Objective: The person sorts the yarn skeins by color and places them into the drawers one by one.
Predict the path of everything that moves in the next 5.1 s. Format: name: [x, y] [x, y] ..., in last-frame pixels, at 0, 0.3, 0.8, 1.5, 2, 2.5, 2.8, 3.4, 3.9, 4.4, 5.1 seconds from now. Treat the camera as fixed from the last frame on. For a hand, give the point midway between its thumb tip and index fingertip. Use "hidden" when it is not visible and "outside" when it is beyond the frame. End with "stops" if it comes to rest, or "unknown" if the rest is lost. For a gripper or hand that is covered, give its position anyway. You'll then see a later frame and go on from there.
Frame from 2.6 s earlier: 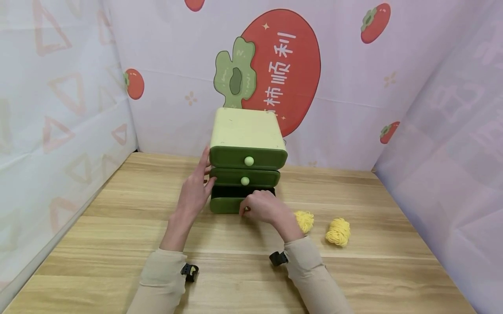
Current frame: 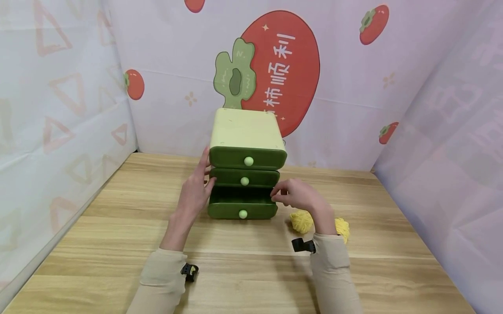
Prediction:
yellow yarn skein: [301, 222] [301, 222] [301, 222] [300, 222] [299, 217] [296, 209] [294, 204] [281, 193] [265, 193] [251, 194] [242, 195]
right hand: [273, 201] [280, 204] [291, 209] [293, 219] [292, 214] [289, 206] [288, 202] [277, 191] [262, 191] [249, 193] [244, 195]

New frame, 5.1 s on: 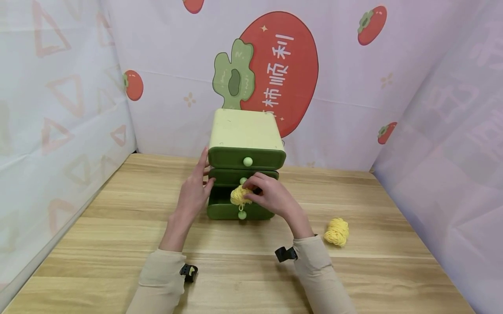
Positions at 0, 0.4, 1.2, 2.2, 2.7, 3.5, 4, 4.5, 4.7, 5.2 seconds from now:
yellow yarn skein: [337, 232] [337, 232] [337, 232] [337, 232] [333, 235] [336, 238] [329, 234] [306, 214] [296, 209] [274, 199]
right hand: [244, 196] [247, 195] [265, 200] [317, 217] [332, 234] [335, 235] [330, 232] [307, 213] [297, 208] [276, 200]

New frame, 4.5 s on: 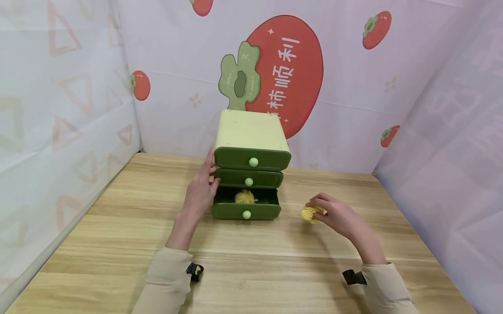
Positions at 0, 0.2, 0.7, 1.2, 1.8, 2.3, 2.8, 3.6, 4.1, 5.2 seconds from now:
dark green bottom drawer with round knob: [247, 209] [247, 209] [247, 209] [247, 209] [247, 209] [247, 209] [245, 209] [243, 203] [244, 196] [245, 193]
yellow yarn skein: [313, 214] [302, 208] [281, 198] [265, 195] [262, 200] [259, 199] [259, 199] [259, 199] hidden hidden
right hand: [311, 213] [301, 209] [281, 200] [265, 198] [264, 199] [254, 211] [244, 223] [243, 213] [243, 204] [243, 199]

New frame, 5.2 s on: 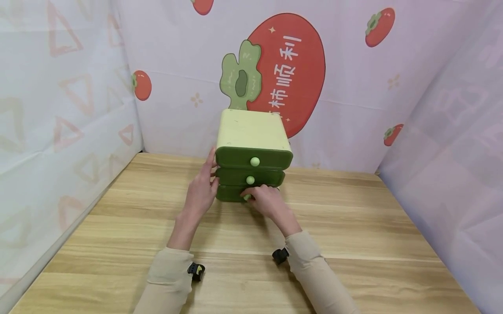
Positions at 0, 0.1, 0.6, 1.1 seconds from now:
right hand: [245, 199] [245, 199] [241, 196] [268, 173]

